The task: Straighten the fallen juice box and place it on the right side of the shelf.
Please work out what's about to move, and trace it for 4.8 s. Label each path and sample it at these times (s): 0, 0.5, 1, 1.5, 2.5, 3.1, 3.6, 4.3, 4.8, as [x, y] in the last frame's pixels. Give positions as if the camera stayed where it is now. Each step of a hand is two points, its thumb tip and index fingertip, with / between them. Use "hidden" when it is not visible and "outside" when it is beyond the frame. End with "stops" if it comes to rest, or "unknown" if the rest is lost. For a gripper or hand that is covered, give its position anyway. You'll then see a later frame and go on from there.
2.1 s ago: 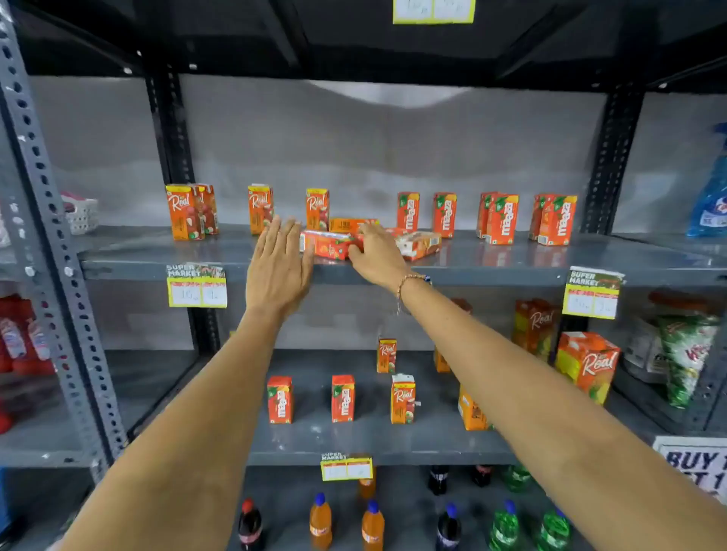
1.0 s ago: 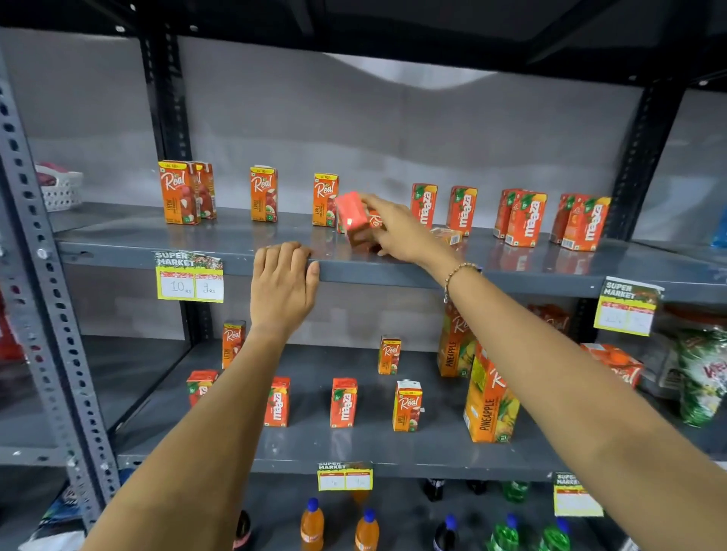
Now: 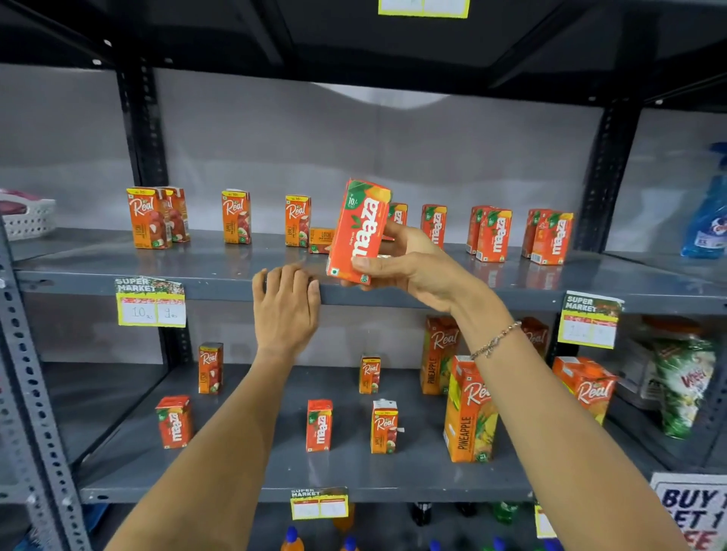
red Maaza juice box: [359, 231] [445, 208] [437, 232] stops
red Maaza juice box: hidden [362, 254] [362, 254] [362, 254] [313, 248] [323, 211] [329, 209] [391, 227] [390, 228]
left hand: [311, 280]/[303, 285] [307, 279]/[302, 282] [308, 279]/[301, 281] [266, 285]/[252, 277] [260, 284]/[251, 283] [269, 275]/[266, 285] stops
right hand: [354, 261]/[355, 232] [435, 228]/[446, 214] [435, 247]/[447, 240] [391, 237]/[390, 245] [315, 265]/[331, 253] [314, 227]/[314, 224] [314, 230]/[327, 218] [389, 235]/[407, 228] [408, 218]/[408, 224]

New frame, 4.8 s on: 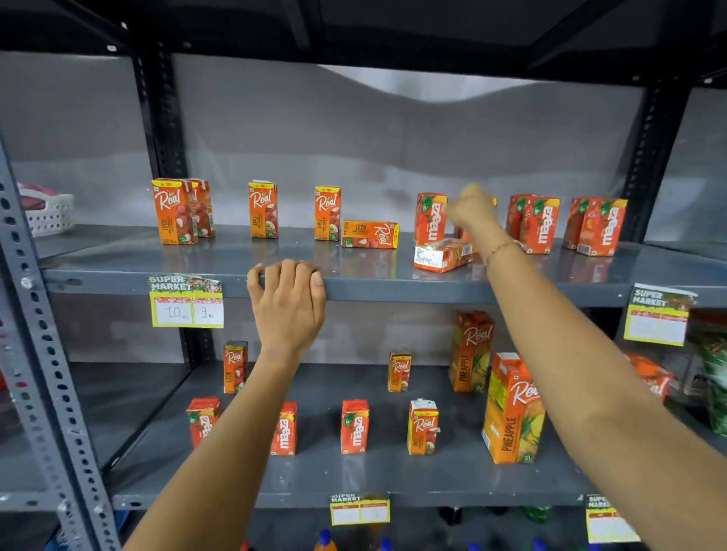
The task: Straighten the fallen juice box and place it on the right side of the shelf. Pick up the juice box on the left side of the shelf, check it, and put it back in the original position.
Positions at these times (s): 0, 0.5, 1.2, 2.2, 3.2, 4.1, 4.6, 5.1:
orange Real juice box: [443, 256] [443, 256] [454, 232] [482, 213] [238, 214] [235, 207] stops
orange Real juice box: [370, 234] [370, 234] [370, 234] [370, 234] [370, 234] [371, 226] [359, 209] [326, 210]
left hand: [309, 271]/[303, 279] [387, 228]/[411, 210] [452, 222]/[442, 201] [459, 226]/[442, 199] [249, 225]/[228, 203] [354, 228]/[352, 214] [353, 229]/[357, 211] [321, 224]/[317, 214]
right hand: [451, 210]/[452, 217] [476, 281]/[472, 279] [480, 282]/[474, 277] [449, 280]/[447, 274] [424, 275]/[424, 274] stops

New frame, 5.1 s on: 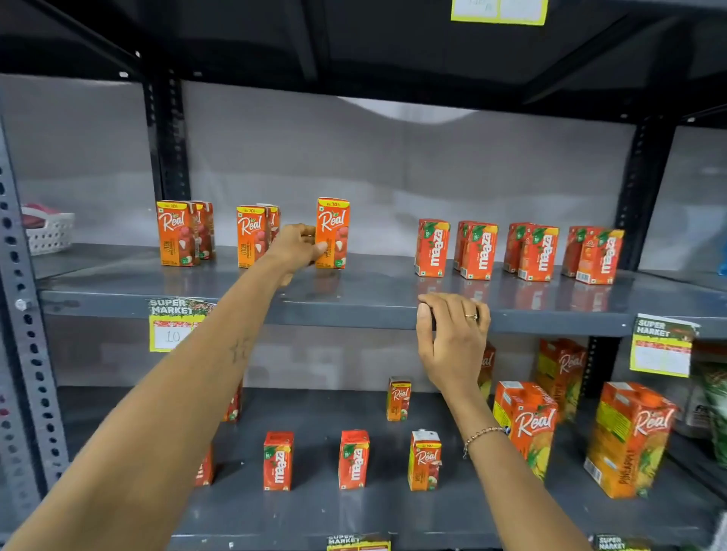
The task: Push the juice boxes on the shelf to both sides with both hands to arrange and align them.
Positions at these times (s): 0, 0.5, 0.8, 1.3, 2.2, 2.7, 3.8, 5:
left hand: [326, 246]/[321, 236] [323, 252]/[320, 244] [276, 220]/[275, 200] [269, 252]/[239, 235] [272, 253]/[245, 235] [272, 253]/[246, 235] [348, 262]/[306, 243] [441, 263]/[411, 242]
right hand: [427, 303]/[425, 299] [426, 302]/[422, 301] [378, 261]/[386, 264] [304, 257]/[343, 244] [313, 258]/[346, 238] [310, 258]/[343, 239] [411, 267]/[437, 261] [460, 267]/[486, 255]

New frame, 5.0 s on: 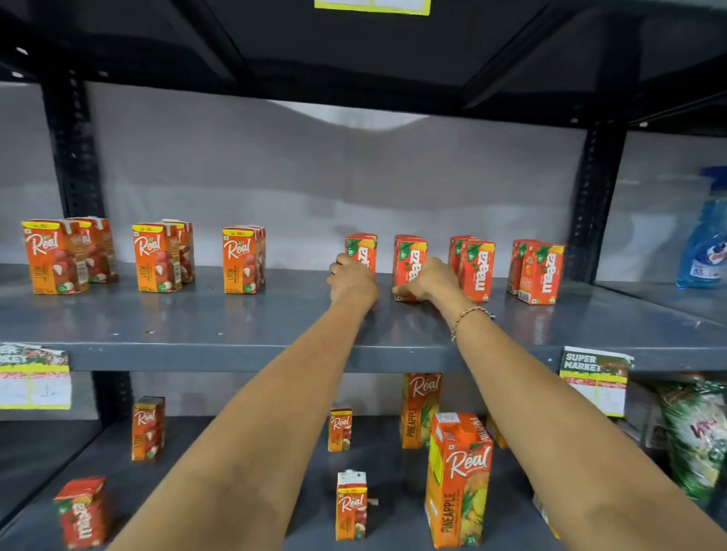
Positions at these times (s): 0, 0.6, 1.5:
left hand: [370, 283]/[339, 260] [382, 284]/[349, 258] [273, 279]/[224, 260]
right hand: [389, 289]/[422, 273] [396, 287]/[425, 269] [342, 282]/[384, 263]

